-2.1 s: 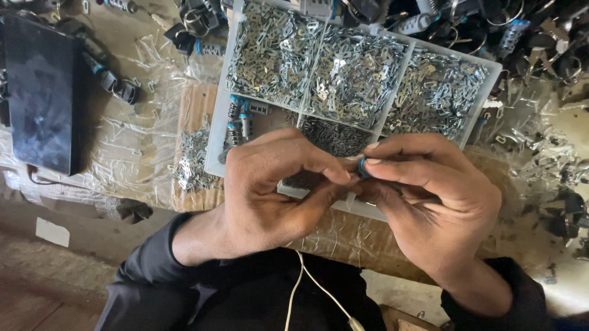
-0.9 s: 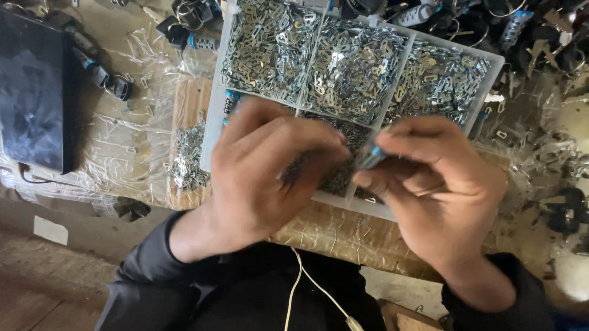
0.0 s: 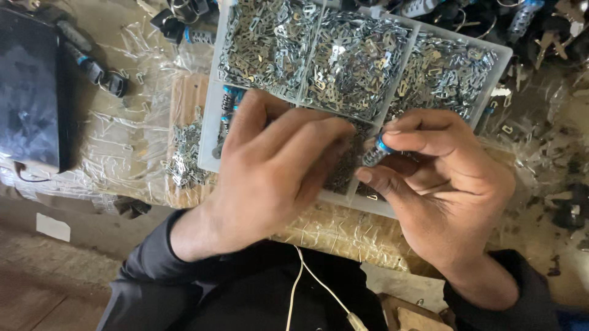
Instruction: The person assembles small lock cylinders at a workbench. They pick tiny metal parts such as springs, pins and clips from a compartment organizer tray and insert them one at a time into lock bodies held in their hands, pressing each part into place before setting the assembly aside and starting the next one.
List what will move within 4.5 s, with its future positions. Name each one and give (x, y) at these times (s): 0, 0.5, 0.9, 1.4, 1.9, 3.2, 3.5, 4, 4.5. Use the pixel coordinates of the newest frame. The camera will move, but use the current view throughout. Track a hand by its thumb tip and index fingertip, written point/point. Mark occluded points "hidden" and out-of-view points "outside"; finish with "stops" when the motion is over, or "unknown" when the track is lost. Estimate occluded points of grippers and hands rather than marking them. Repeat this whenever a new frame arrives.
lock cylinder with blue cap: (376, 152) (376, 157) (375, 157) (371, 159) (368, 167) (373, 329) (378, 315) outside (390, 311)
pair of black-headed keys on a ring: hidden hidden hidden hidden hidden outside (584, 293) (435, 271) (430, 259)
left hand: (343, 156)/(344, 134) (346, 161)/(336, 147) (344, 156)/(346, 140) (346, 169)/(336, 153) (345, 172)/(338, 158) (560, 211)/(566, 201) (523, 307)/(541, 315) (397, 287)/(424, 278) (276, 264)/(299, 255)
right hand: (368, 165)/(388, 138) (370, 164)/(387, 141) (368, 167)/(393, 139) (368, 168)/(384, 147) (364, 176)/(383, 157) outside/(389, 330) (359, 323)/(391, 318) outside (376, 325)/(410, 306)

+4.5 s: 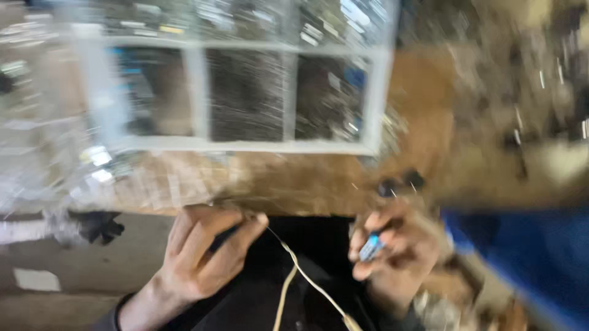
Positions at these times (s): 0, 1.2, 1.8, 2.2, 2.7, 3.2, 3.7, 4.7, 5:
lock cylinder with blue cap: (371, 247) (278, 231) (246, 255) (277, 229) (271, 233) (294, 250) (281, 233) (234, 270) (266, 245)
left hand: (245, 236)/(262, 217) (227, 228)/(220, 222) (222, 236)/(220, 237) (242, 236)/(245, 227) (224, 200)/(212, 164) (251, 224)/(247, 187) (221, 240)/(209, 232) (220, 274)/(221, 258) (230, 210)/(222, 172)
right hand: (360, 266)/(388, 236) (275, 252)/(286, 215) (248, 272)/(252, 246) (277, 253)/(284, 220) (267, 250)/(278, 216) (290, 264)/(302, 234) (277, 246)/(288, 218) (234, 290)/(231, 261) (265, 263)/(274, 233)

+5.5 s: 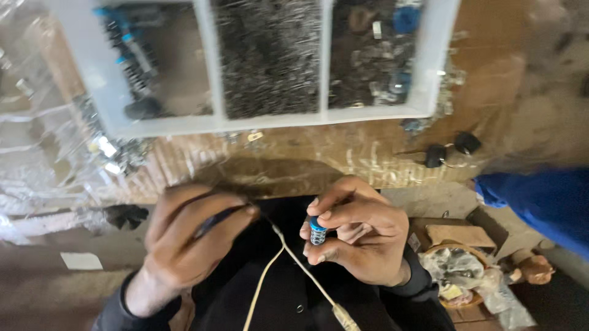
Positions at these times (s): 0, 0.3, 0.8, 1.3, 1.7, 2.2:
lock cylinder with blue cap: (318, 231) (358, 231) (334, 221) (328, 249) (411, 233) (411, 226)
left hand: (252, 207)/(253, 203) (247, 216)/(243, 220) (268, 230)/(266, 226) (320, 256)/(319, 237) (396, 179)/(409, 135) (388, 193)/(388, 143)
right hand: (318, 247)/(323, 219) (348, 251)/(367, 225) (328, 239)/(343, 204) (335, 267)/(336, 234) (409, 257)/(421, 223) (403, 247)/(422, 221)

